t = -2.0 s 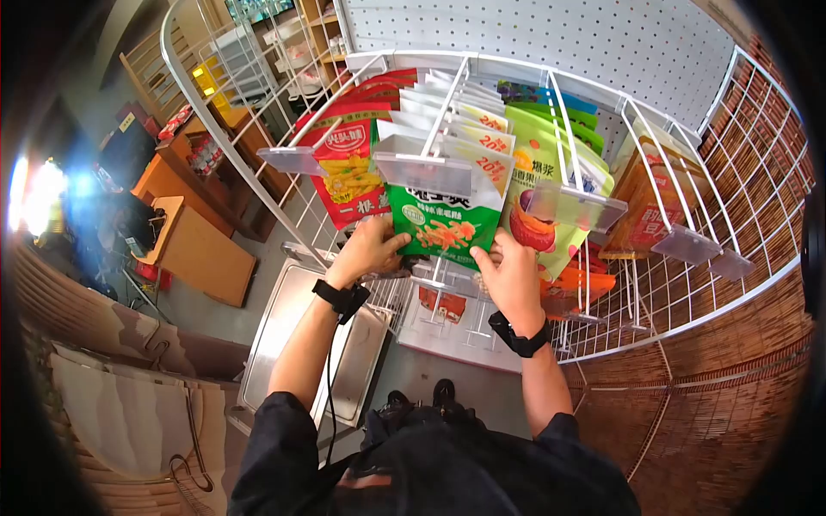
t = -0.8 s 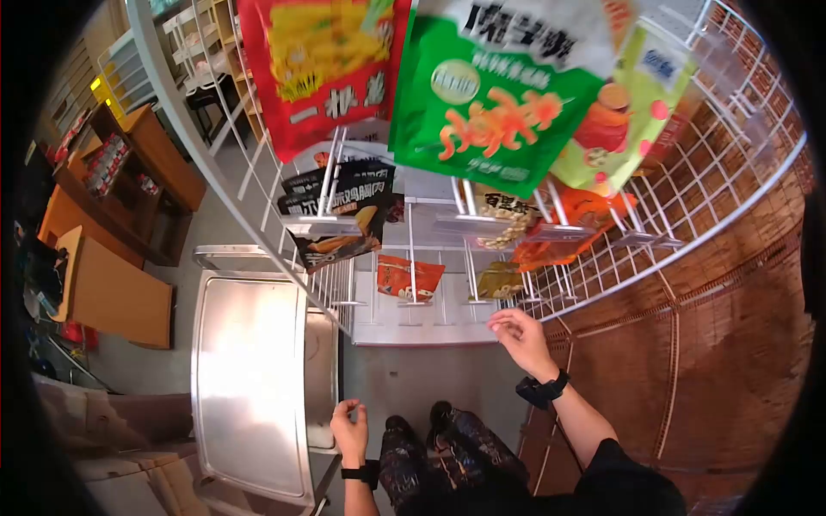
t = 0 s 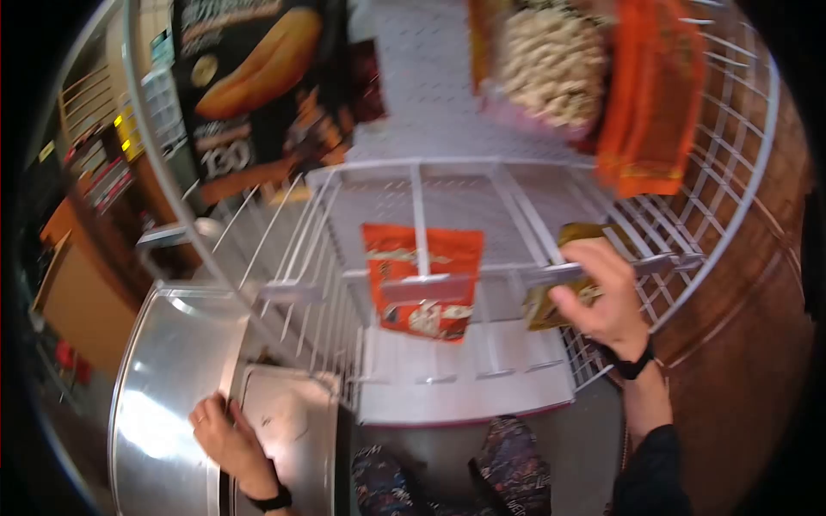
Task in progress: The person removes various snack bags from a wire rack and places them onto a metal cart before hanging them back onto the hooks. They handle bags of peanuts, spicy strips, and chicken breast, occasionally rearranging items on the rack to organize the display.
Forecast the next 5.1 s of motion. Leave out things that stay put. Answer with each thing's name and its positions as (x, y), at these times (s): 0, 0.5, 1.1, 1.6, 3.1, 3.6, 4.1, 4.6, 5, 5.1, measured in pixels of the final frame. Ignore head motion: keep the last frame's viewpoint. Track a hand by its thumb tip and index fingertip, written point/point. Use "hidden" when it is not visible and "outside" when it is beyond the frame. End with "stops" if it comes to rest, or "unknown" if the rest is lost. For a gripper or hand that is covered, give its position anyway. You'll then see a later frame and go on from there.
clear peanut bag: (549, 58) (549, 58) (551, 45) (570, 34) hidden (131, 339) (143, 338) (100, 402) (100, 402) hidden
clear peanut bag: hidden hidden hidden hidden hidden (475, 406) (433, 417) (348, 438) (182, 409) (156, 366)
left hand: (233, 407)/(221, 401) (229, 413)/(220, 409) (229, 419)/(218, 413) (233, 421)/(214, 408) outside/(552, 336) (120, 348)/(116, 346) (148, 366)/(133, 341) (205, 412)/(189, 370) (194, 468)/(180, 383) (155, 409)/(137, 349)
right hand: (563, 289)/(571, 257) (612, 110)/(567, 120) (577, 79)/(562, 82) (586, 59)/(551, 51) (706, 411)/(649, 214) (514, 473)/(499, 380) (465, 459)/(450, 409) (383, 498)/(363, 427) outside/(349, 436) (399, 506)/(383, 438)

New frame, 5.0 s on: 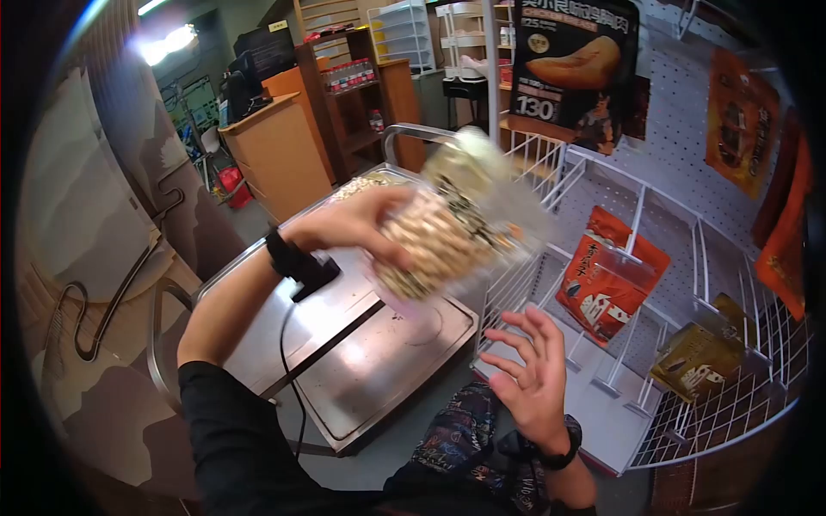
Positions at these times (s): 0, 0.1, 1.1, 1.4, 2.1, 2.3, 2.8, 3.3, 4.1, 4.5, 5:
clear peanut bag: (445, 226) (406, 202) (383, 202) (385, 201) (360, 188) stops
orange-yellow sunflower seed bag: (741, 124) (741, 124) (741, 124) (740, 123) (750, 119) (769, 124) (745, 215) (407, 206) (409, 186) (385, 180) (402, 178)
orange-yellow sunflower seed bag: hidden hidden hidden hidden hidden hidden (699, 203) (474, 240) (433, 230) (426, 221) (413, 228)
left hand: (411, 267)/(436, 217) (380, 228)/(384, 187) (371, 235)/(372, 187) (383, 194)/(378, 143) (505, 217)/(520, 171) (566, 222)/(581, 170) (687, 280)/(677, 224) (383, 227)/(396, 211) (396, 175)/(387, 176) (375, 177)/(364, 171) (395, 201)/(383, 171)
right hand: (493, 374)/(534, 312) (523, 383)/(551, 329) (765, 179)/(769, 175) (753, 144)/(756, 152) (760, 125)/(750, 120) unknown

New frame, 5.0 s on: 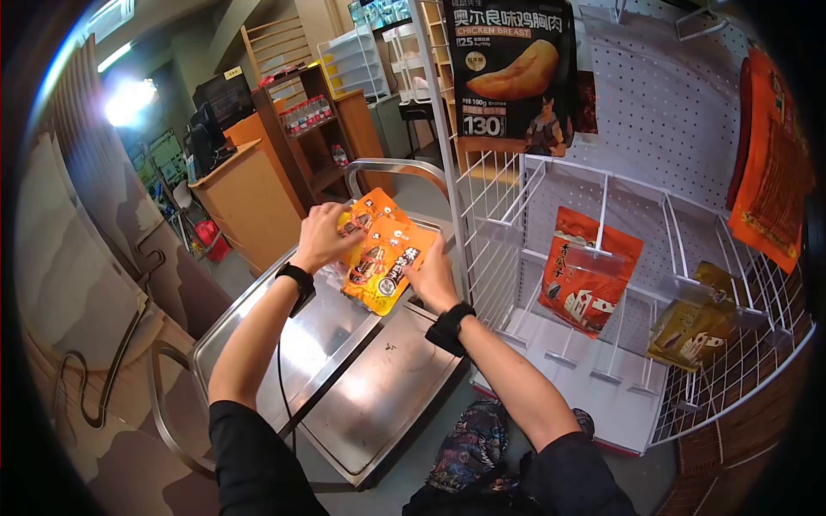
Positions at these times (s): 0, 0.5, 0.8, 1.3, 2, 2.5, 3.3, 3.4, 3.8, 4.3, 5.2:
orange-yellow sunflower seed bag: (366, 215) (368, 214) (356, 223) (358, 227) stops
black chicken breast bags: (512, 71) (512, 71) (512, 71) (512, 71) (512, 71) (512, 71) (512, 75) (507, 77) (509, 78) (490, 83) (467, 276)
white dried meat bags: (583, 92) (583, 92) (583, 92) (583, 92) (583, 92) (583, 92) (583, 87) (579, 92) (583, 92) (579, 72) (512, 189)
left hand: (365, 238)/(349, 211) (378, 250)/(363, 215) (339, 225)/(342, 213) (314, 244)/(312, 242) (336, 335)/(333, 330) (378, 365)/(378, 363) (384, 376)/(392, 364) (381, 380)/(391, 369) (407, 380)/(416, 368) (351, 227)/(363, 219) (432, 329)/(469, 289)
right hand: (407, 265)/(428, 238) (385, 297)/(399, 270) (372, 300)/(390, 261) (383, 304)/(401, 272) (445, 323)/(446, 294) (573, 115)/(587, 97) (561, 43)/(591, 50) (559, 39)/(577, 43) (545, 26)/(546, 29) (526, 2)/(526, 7) (509, 229)/(520, 212)

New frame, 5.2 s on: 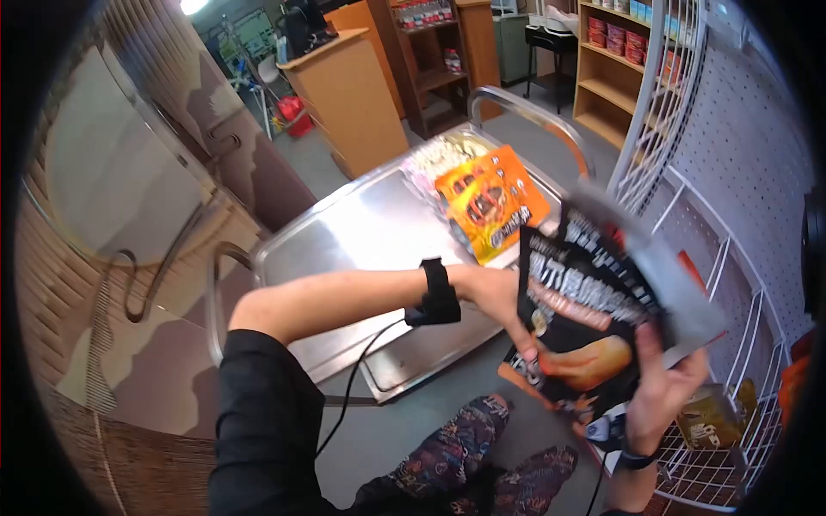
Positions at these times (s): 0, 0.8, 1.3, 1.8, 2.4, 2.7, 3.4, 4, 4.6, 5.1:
black chicken breast bags: (583, 335) (366, 285) (376, 219) (371, 213) stops
white dried meat bags: (671, 290) (463, 254) (408, 278) (418, 279) (415, 267) stops
left hand: (526, 364)/(573, 326) (334, 289)/(349, 257) (354, 215)/(359, 213) (325, 236)/(333, 254) (317, 250)/(328, 269) (353, 288)/(333, 305) unknown
right hand: (645, 329)/(662, 309) (444, 265)/(454, 262) (432, 278)/(440, 280) (433, 288)/(456, 292) (439, 341)/(456, 346) (611, 497)/(619, 487) unknown

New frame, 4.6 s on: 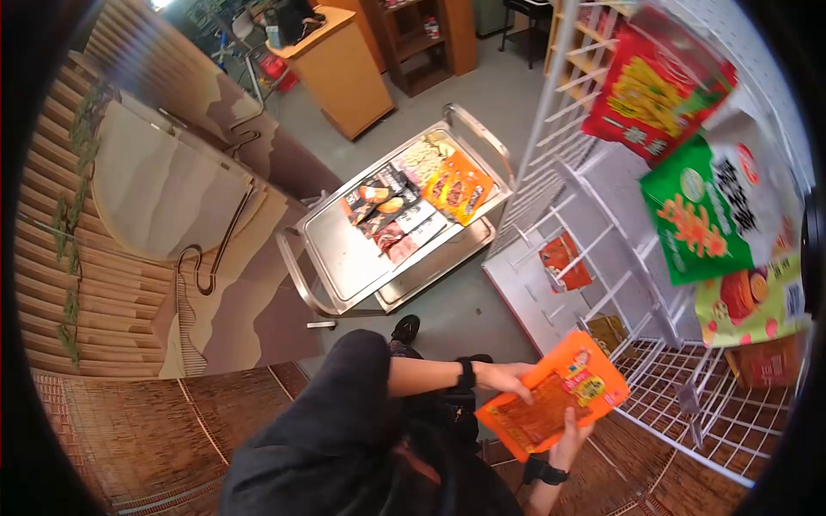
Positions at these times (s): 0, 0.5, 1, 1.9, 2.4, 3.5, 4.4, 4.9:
orange spicy strip bag: (555, 395) (376, 255) (355, 248) (355, 251) (358, 258) (533, 311) (550, 216) (561, 208)
orange spicy strip bag: hidden (358, 226) (342, 225) (344, 229) (349, 231) (353, 244) stops
left hand: (532, 405)/(557, 387) (347, 246)/(359, 239) (330, 220)/(340, 213) (337, 224)/(340, 221) (343, 225)/(345, 221) (424, 272)/(428, 263) (454, 259)/(447, 239) (453, 261)/(448, 242)
right hand: (569, 409)/(587, 396) (374, 263)/(388, 259) (354, 254)/(362, 256) (355, 259)/(362, 258) (364, 270)/(369, 273) (534, 327)/(553, 321) (561, 228)/(563, 215) (576, 219)/(575, 208)

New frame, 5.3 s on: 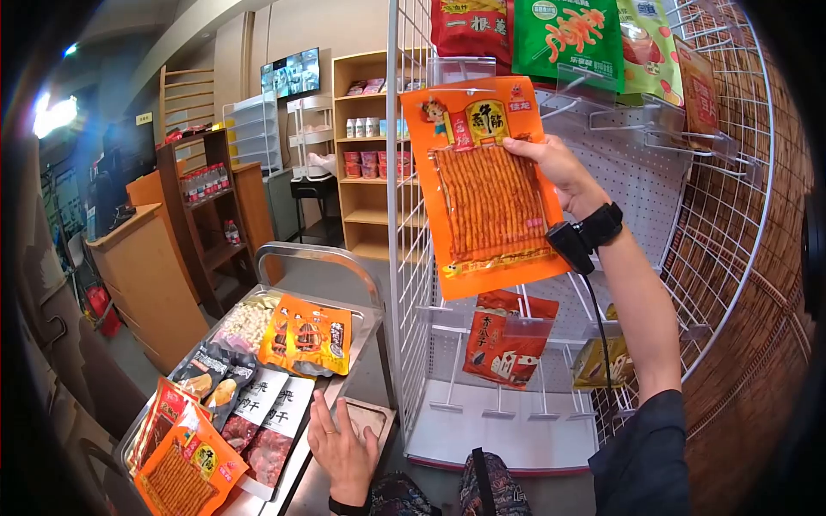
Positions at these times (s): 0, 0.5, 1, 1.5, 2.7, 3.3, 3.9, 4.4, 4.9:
orange spicy strip bag: (485, 187) (483, 191) (480, 184) (488, 182) (469, 168) (473, 170) (466, 175) stops
right hand: (506, 139)/(497, 142) (505, 139)/(493, 142) (504, 132)/(497, 136) (511, 130)/(502, 132) (488, 144)/(486, 146) (486, 165)/(492, 155) (527, 179)/(541, 174) (502, 260)/(516, 257) (469, 279)/(484, 275)

